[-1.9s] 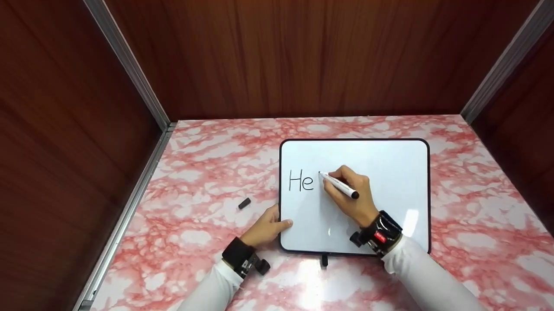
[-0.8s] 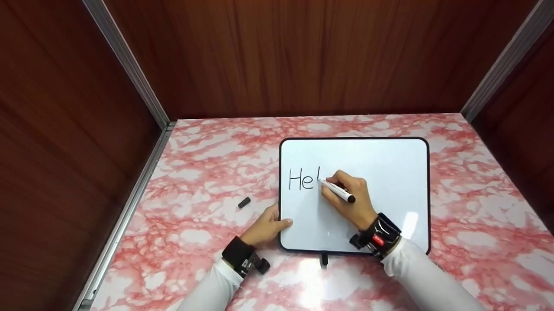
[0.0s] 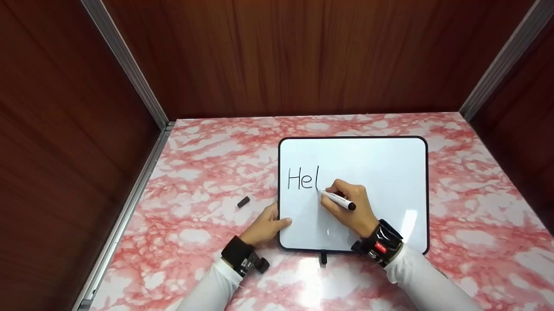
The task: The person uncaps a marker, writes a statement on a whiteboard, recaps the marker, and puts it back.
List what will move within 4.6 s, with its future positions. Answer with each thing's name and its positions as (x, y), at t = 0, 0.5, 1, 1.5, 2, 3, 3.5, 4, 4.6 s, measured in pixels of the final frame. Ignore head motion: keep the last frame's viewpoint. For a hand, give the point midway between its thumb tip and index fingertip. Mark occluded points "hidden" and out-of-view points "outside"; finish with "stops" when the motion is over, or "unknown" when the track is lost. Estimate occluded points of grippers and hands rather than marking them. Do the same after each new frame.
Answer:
white marker with black end: (337, 199) (340, 198) (344, 192) (345, 181) (343, 184) (344, 200) (347, 200) (350, 199) (355, 193)
right hand: (331, 193) (334, 192) (337, 185) (338, 173) (337, 177) (337, 192) (339, 194) (343, 192) (347, 185)

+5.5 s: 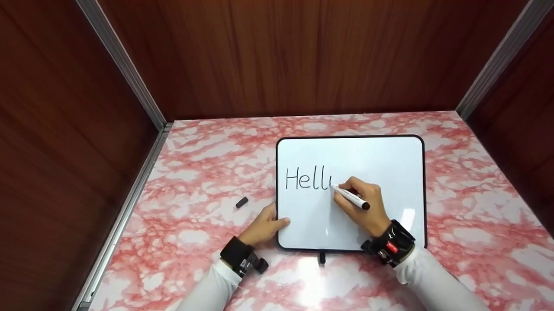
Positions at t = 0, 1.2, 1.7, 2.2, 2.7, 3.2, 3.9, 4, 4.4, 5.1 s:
white marker with black end: (351, 196) (358, 196) (359, 189) (353, 189) (351, 191) (365, 187) (379, 190) (378, 190) (378, 191) (379, 201)
right hand: (343, 189) (351, 189) (351, 182) (345, 181) (343, 183) (357, 177) (370, 180) (369, 181) (369, 182) (371, 193)

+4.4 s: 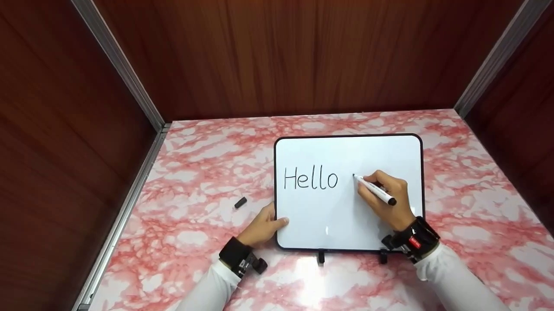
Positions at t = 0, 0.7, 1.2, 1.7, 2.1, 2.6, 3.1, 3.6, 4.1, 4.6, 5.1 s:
white marker with black end: (376, 190) (377, 200) (380, 193) (381, 191) (382, 199) (384, 199) (386, 188) (387, 189) (392, 190) (389, 196) (392, 201)
right hand: (367, 181) (369, 192) (372, 185) (373, 183) (375, 190) (376, 191) (378, 181) (380, 181) (383, 181) (380, 188) (383, 193)

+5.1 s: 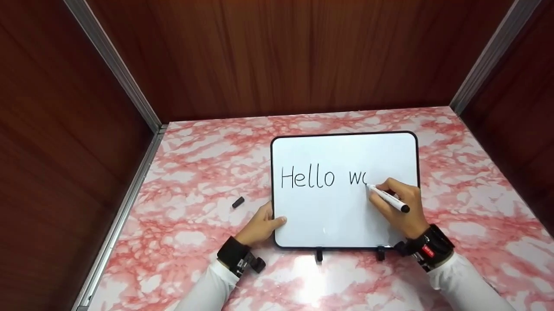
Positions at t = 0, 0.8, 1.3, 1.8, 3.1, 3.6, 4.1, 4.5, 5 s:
white marker with black end: (388, 198) (394, 190) (389, 187) (386, 189) (396, 192) (396, 198) (396, 193) (398, 189) (401, 187)
right hand: (379, 190) (384, 181) (380, 179) (378, 181) (388, 182) (388, 190) (388, 184) (390, 179) (393, 178)

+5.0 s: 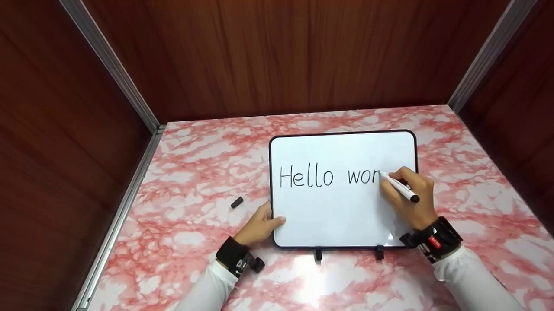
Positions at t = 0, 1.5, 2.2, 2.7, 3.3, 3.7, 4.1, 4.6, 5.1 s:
white marker with black end: (400, 186) (405, 183) (404, 193) (406, 196) (408, 194) (410, 194) (419, 189) stops
right hand: (392, 177) (397, 173) (395, 184) (397, 187) (399, 186) (401, 185) (409, 178) stops

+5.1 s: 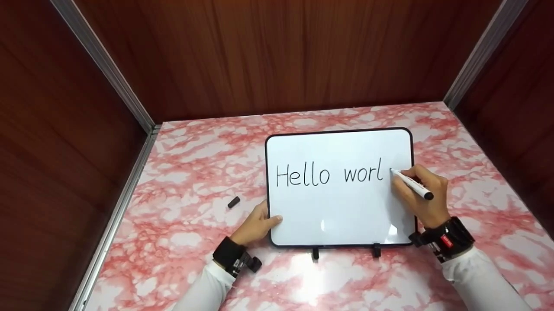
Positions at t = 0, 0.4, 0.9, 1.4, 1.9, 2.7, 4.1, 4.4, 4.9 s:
white marker with black end: (412, 184) (409, 184) (408, 191) (411, 193) (414, 192) (417, 177) (414, 189) (413, 193) (415, 195)
right hand: (403, 174) (399, 175) (398, 182) (402, 185) (404, 183) (408, 167) (405, 179) (405, 183) (405, 185)

